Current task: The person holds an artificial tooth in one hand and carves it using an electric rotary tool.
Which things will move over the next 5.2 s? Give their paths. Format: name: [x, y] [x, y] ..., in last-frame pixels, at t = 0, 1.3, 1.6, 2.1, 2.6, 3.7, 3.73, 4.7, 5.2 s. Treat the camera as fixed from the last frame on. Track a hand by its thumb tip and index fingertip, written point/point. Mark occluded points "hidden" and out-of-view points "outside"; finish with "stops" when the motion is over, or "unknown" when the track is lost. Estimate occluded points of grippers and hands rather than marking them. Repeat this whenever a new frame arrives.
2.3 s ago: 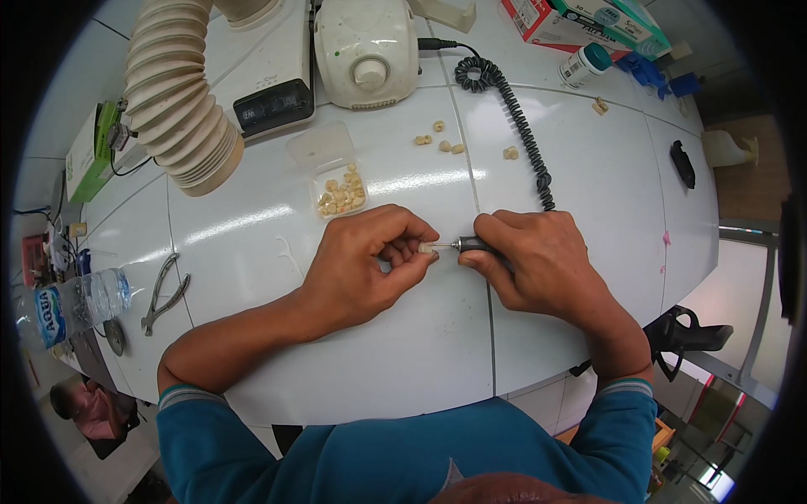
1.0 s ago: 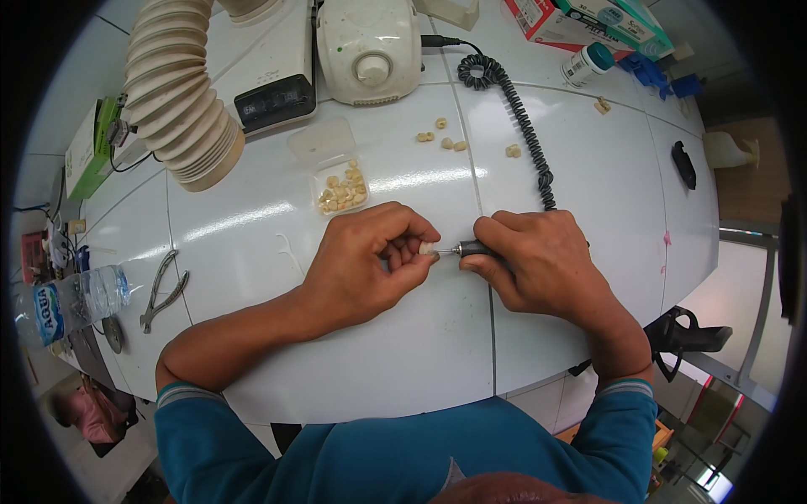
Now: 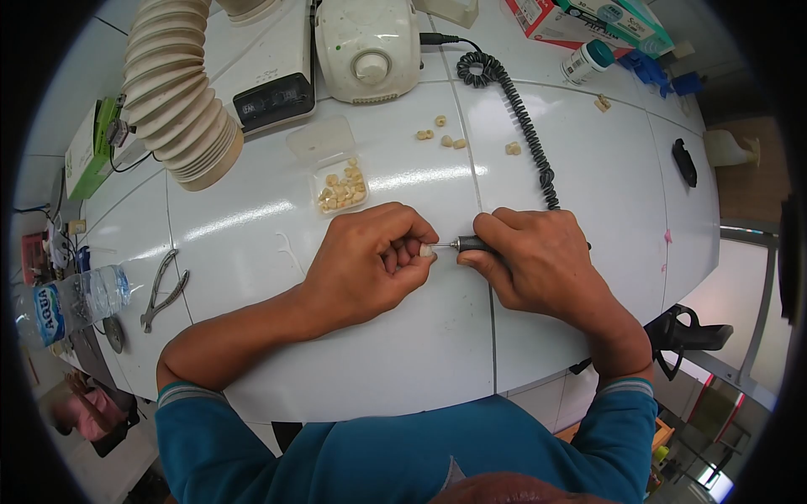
left hand: [424, 262]/[425, 245] [425, 261]/[431, 245] [431, 258]/[434, 240] [439, 267]/[418, 247] [438, 272]/[411, 251] [437, 277]/[411, 256] stops

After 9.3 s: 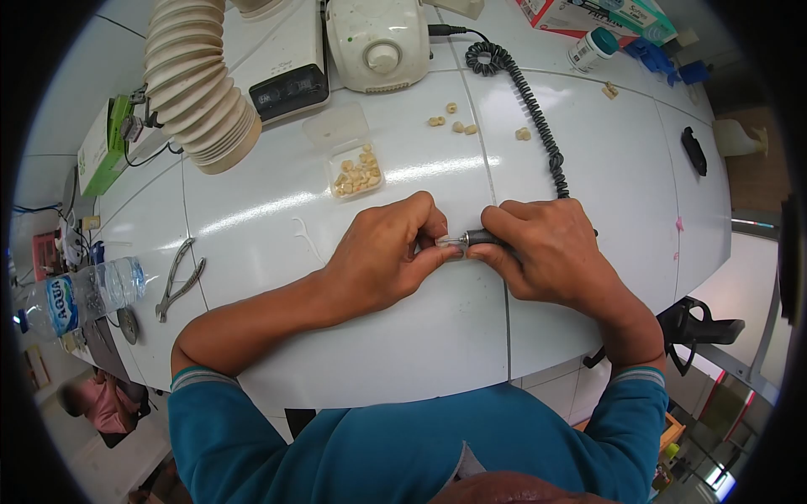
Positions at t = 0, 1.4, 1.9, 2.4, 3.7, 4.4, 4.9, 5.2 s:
small ivory artificial tooth: [443, 241] [443, 215] stops
black rotary tool handpiece: [487, 237] [499, 219] stops
left hand: [454, 256]/[434, 234] [435, 226]/[441, 207] [442, 227]/[437, 209] stops
right hand: [474, 254]/[503, 240] [483, 233]/[512, 222] stops

